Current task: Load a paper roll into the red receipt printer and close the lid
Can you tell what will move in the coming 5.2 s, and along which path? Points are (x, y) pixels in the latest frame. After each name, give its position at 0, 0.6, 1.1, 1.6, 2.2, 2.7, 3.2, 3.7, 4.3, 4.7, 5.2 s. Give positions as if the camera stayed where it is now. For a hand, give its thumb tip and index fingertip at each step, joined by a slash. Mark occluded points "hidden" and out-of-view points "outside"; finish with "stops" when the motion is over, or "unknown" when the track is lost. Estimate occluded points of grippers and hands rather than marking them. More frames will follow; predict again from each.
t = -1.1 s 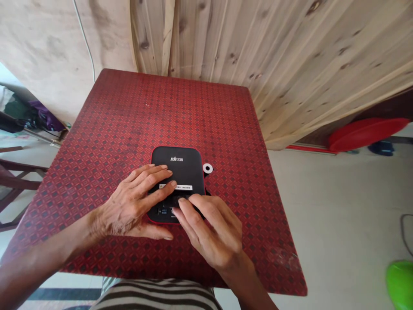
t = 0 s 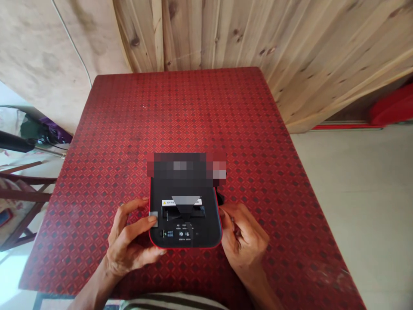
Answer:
black lid of the red receipt printer: (183, 179) (183, 179) (183, 179) (183, 179) (183, 179) (183, 179) (183, 179) (183, 179) (183, 179) (183, 179) (187, 166)
black paper roll with white end: hidden (176, 190) (173, 183) (279, 238) (221, 233) (223, 237) (223, 237) hidden hidden hidden hidden
black paper roll with white end: (221, 172) (221, 172) (221, 172) (221, 172) (221, 172) (217, 176) (336, 276) (174, 190) (166, 194) (173, 194) hidden
left hand: (161, 242)/(153, 220) (159, 240)/(152, 220) (159, 241)/(155, 220) (160, 237)/(152, 220) (162, 236)/(153, 219) (161, 236)/(154, 219) (160, 240)/(154, 220) (160, 244)/(155, 219) (160, 243)/(156, 219) (141, 242)/(131, 193) (167, 229)/(179, 174)
right hand: (223, 211)/(217, 219) (209, 197)/(197, 191) (178, 185)/(174, 185) (261, 237)/(269, 216) (218, 238)/(216, 224) (219, 182)/(216, 165) (272, 241)/(243, 203) (183, 187)/(177, 190) (179, 204)/(166, 194) (181, 219)/(173, 218) (195, 247)/(178, 227)

